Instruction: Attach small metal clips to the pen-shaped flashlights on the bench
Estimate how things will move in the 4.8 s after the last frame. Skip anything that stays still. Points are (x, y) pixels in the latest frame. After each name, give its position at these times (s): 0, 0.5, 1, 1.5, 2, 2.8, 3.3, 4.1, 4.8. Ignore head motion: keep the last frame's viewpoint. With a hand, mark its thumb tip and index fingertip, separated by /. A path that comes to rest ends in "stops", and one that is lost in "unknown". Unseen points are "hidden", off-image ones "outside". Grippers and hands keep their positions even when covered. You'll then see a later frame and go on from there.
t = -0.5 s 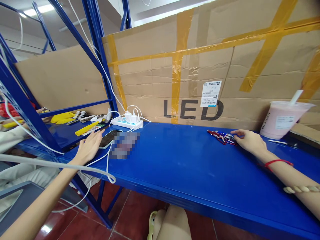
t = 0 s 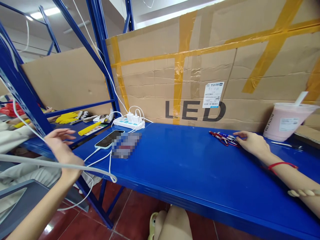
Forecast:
left hand: (68, 141)/(75, 122) (188, 214)/(197, 214) (196, 142)/(195, 143) (195, 143)/(196, 146) (191, 141)/(191, 143) (200, 146)/(203, 139) (199, 148)/(201, 144) (189, 140)/(186, 139) (190, 133)/(186, 131)
right hand: (237, 138)/(234, 135) (242, 132)/(240, 131) (234, 131)/(231, 130) (235, 135)/(232, 133) (231, 134)/(230, 132) (202, 145)/(198, 138) (206, 140)/(202, 141) (209, 140)/(204, 138) (206, 138)/(200, 137)

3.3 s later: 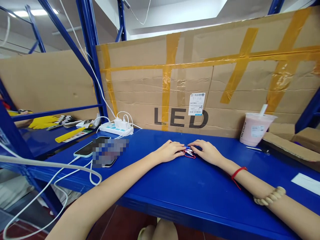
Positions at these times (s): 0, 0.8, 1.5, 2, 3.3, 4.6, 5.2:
left hand: (185, 153)/(187, 150) (176, 147)/(173, 145) (177, 139)/(173, 137) (184, 146)/(180, 146) (173, 133)/(179, 139) stops
right hand: (191, 146)/(188, 147) (194, 146)/(190, 144) (191, 144)/(186, 143) (186, 147)/(182, 146) stops

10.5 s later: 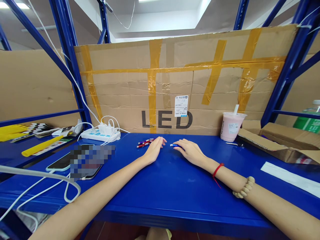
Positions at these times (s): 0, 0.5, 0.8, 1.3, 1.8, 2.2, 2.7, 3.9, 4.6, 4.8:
blue pen flashlight: (175, 145) (175, 148) (174, 150) (176, 148) (192, 140) (194, 140) (193, 141) (200, 145) (195, 141) (194, 140)
red pen flashlight: (143, 146) (143, 146) (143, 146) (143, 146) (143, 146) (143, 146) hidden (170, 154) (168, 150) (168, 149)
left hand: (162, 137)/(167, 143) (162, 137)/(167, 143) (162, 137)/(167, 144) (167, 144)/(168, 146) (163, 146)/(164, 146) (163, 146)/(164, 147) (159, 144)/(160, 144) (171, 155)/(171, 152) (167, 151)/(159, 155) (167, 151)/(159, 155)
right hand: (174, 147)/(172, 146) (173, 150)/(172, 148) (173, 152)/(172, 149) (174, 150)/(172, 147) (194, 144)/(189, 139) (200, 146)/(192, 145) (199, 146)/(190, 146) (182, 149)/(176, 149) (189, 145)/(190, 145) (197, 144)/(194, 141)

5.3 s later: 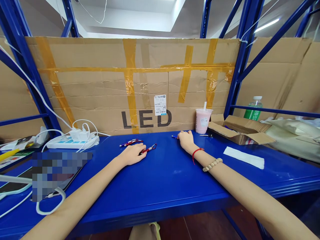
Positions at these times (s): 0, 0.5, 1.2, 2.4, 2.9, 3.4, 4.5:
red pen flashlight: (147, 150) (152, 150) (154, 148) (157, 148) stops
left hand: (147, 152)/(143, 155) (150, 150)/(149, 151) (150, 149)/(149, 151) (141, 137)/(146, 143) (143, 140)/(146, 145) stops
right hand: (182, 137)/(178, 140) (168, 138)/(165, 138) (154, 150)/(153, 150) (153, 149)/(151, 150) (153, 151)/(152, 150) stops

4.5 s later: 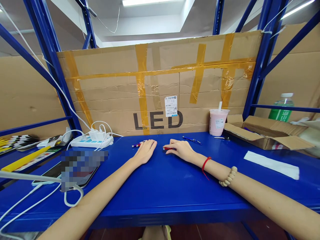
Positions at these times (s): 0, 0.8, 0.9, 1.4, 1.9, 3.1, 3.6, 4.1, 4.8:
red pen flashlight: (169, 149) (178, 141) (180, 140) (183, 138) hidden (187, 138) stops
red pen flashlight: hidden (148, 142) (149, 142) (162, 148) (162, 147) (173, 142) (172, 143) (173, 144) (170, 146)
left hand: (156, 142)/(158, 146) (149, 147)/(147, 144) (148, 147)/(147, 144) (158, 149)/(161, 149) (158, 149)/(156, 150) (158, 146)/(161, 144) (158, 146)/(161, 144) (158, 146)/(159, 144) (156, 144)/(157, 144)
right hand: (166, 152)/(163, 149) (182, 143)/(178, 144) (184, 143)/(180, 143) (189, 141)/(186, 143) (171, 143)/(168, 140) (169, 144)/(167, 142) (168, 144)/(165, 142) (168, 145)/(165, 143) (166, 148)/(164, 145)

